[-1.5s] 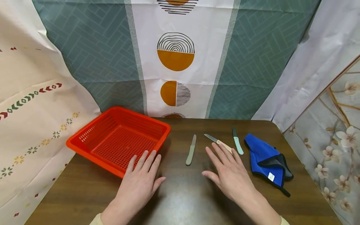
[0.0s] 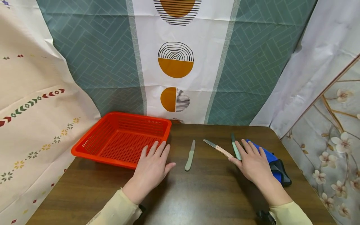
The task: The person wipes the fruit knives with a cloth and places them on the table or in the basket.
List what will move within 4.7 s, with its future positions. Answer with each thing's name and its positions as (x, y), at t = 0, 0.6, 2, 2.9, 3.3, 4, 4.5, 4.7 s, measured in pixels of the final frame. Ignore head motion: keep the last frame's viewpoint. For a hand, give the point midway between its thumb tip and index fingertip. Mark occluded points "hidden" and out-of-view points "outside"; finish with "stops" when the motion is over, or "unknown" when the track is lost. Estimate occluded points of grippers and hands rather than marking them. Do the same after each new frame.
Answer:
blue and grey cloth: (271, 164) (271, 164) (256, 161) (257, 161) (258, 161) (255, 158) (249, 156) (248, 156)
left hand: (170, 155) (172, 148) (174, 143) (178, 142) (185, 146) (190, 156) stops
right hand: (232, 150) (246, 152) (251, 154) (252, 153) (254, 152) (252, 146) (245, 142) (243, 142)

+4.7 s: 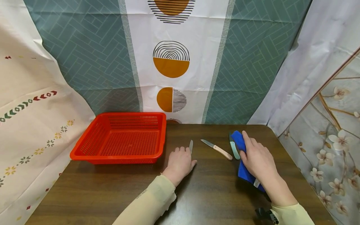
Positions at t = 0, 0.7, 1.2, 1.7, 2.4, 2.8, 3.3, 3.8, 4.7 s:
sage-green-handled fruit knife: (191, 151) (190, 151) (188, 153) (183, 153) (179, 153) stops
blue and grey cloth: (245, 159) (240, 160) (236, 160) (228, 159) (220, 159) (214, 160) (205, 164) (202, 167) (207, 163)
left hand: (189, 158) (185, 158) (182, 157) (177, 158) (172, 159) (171, 157) stops
right hand: (241, 142) (234, 143) (230, 142) (222, 140) (207, 141) (200, 142) (188, 149) (185, 153) (192, 148)

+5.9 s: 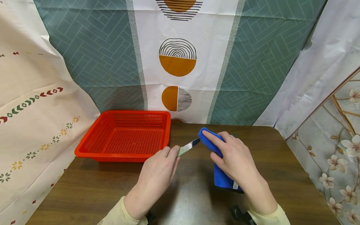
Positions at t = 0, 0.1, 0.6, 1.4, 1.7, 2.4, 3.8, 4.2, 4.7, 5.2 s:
blue and grey cloth: (220, 161) (218, 162) (208, 168) (209, 167) (212, 165) (220, 161) (208, 168) (211, 166) (216, 163) (222, 159)
right hand: (207, 142) (204, 143) (191, 152) (192, 151) (196, 148) (207, 141) (191, 152) (195, 149) (202, 144) (210, 140)

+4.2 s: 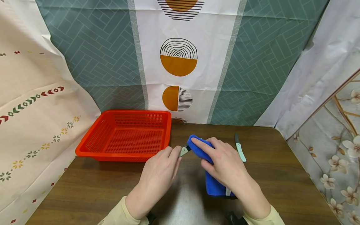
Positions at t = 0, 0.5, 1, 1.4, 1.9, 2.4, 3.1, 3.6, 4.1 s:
blue and grey cloth: (212, 166) (217, 163) (223, 159) (225, 158) (225, 158) (224, 158) (219, 162) (211, 167) (207, 170)
right hand: (196, 149) (203, 144) (211, 140) (214, 139) (214, 138) (212, 139) (206, 143) (194, 151) (189, 155)

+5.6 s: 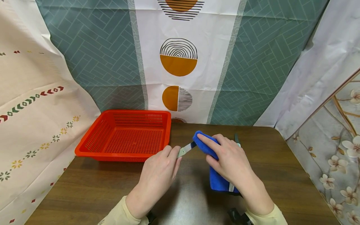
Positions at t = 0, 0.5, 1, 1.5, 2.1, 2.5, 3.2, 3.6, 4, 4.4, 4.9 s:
blue and grey cloth: (216, 163) (222, 159) (213, 164) (206, 170) (209, 167) (212, 165) (219, 161) (217, 162) (208, 168) (207, 170) (210, 166)
right hand: (202, 145) (210, 140) (198, 148) (189, 154) (192, 152) (196, 148) (206, 142) (204, 144) (192, 152) (190, 154) (194, 151)

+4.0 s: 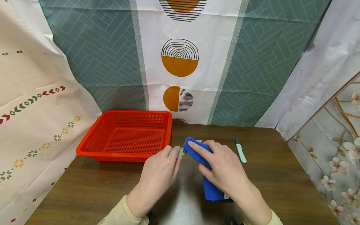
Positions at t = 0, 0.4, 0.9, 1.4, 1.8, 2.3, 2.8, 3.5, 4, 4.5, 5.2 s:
sage-green-handled fruit knife: (182, 152) (181, 153) (182, 152) (183, 151) (182, 151) (178, 149) (160, 142) (147, 131) (148, 136) (150, 139) (152, 144)
blue and grey cloth: (209, 169) (207, 170) (211, 167) (216, 164) (220, 162) (225, 161) (225, 162) (230, 160) (232, 159) stops
left hand: (178, 155) (178, 154) (178, 155) (177, 154) (177, 154) (173, 153) (154, 150) (141, 136) (144, 138) (145, 144) (147, 151)
right hand: (193, 153) (190, 154) (195, 151) (202, 146) (207, 144) (213, 141) (212, 141) (218, 139) (220, 138) stops

